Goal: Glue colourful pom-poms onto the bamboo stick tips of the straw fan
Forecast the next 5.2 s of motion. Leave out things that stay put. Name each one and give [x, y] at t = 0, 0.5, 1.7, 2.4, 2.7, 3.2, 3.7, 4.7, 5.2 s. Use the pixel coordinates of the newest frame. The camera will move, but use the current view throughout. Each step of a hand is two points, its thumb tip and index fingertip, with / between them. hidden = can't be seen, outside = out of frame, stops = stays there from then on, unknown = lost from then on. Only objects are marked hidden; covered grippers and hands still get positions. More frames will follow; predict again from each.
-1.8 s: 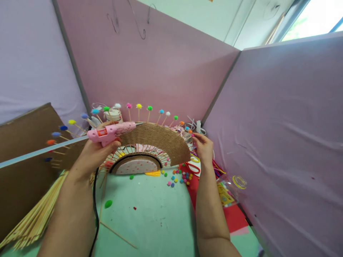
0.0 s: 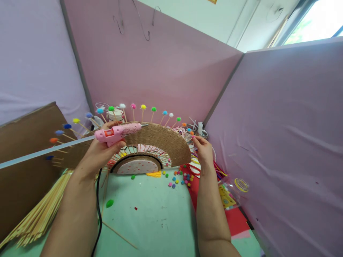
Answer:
yellow pom-pom: hidden hidden hidden [160, 141] [149, 130] [148, 127] [148, 128] [149, 129] [204, 137]
left hand: [128, 141]/[123, 124] [128, 141]/[122, 124] [127, 140]/[120, 138] unknown
right hand: [193, 137]/[192, 136] [196, 137]/[194, 135] [194, 176]/[191, 178] [159, 143]/[162, 138] [146, 133]/[150, 129] [146, 130]/[148, 125] [146, 130]/[148, 126] [147, 131]/[151, 128] [202, 138]/[203, 135]

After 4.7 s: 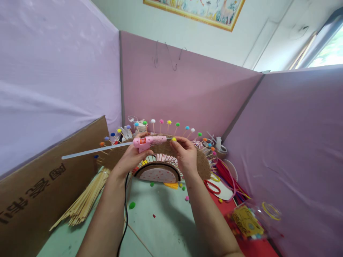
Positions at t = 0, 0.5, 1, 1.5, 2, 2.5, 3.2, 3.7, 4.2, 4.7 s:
yellow pom-pom: [174, 139] [226, 151] [219, 155] [218, 156] stops
right hand: [173, 141]/[176, 139] [223, 152]/[224, 150] [218, 156]/[218, 153] [218, 156]/[216, 153] [218, 157]/[216, 154] [216, 156]/[216, 152] [215, 155]/[213, 153] [217, 157]/[218, 151] [222, 194]/[215, 188] [213, 194]/[208, 191]

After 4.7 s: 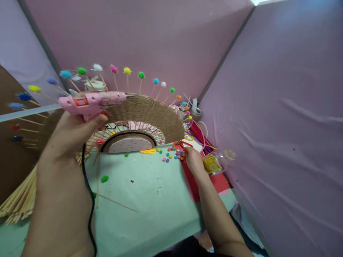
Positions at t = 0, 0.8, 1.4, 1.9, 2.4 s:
blue pom-pom: hidden hidden [141, 108] [139, 101] [137, 102]
left hand: [110, 117]/[102, 111] [108, 113]/[101, 95] [106, 118]/[98, 91] stops
right hand: [186, 152]/[181, 150] [177, 142]/[174, 139] [139, 111]/[144, 106] [138, 101]/[141, 98] [134, 103]/[135, 98]

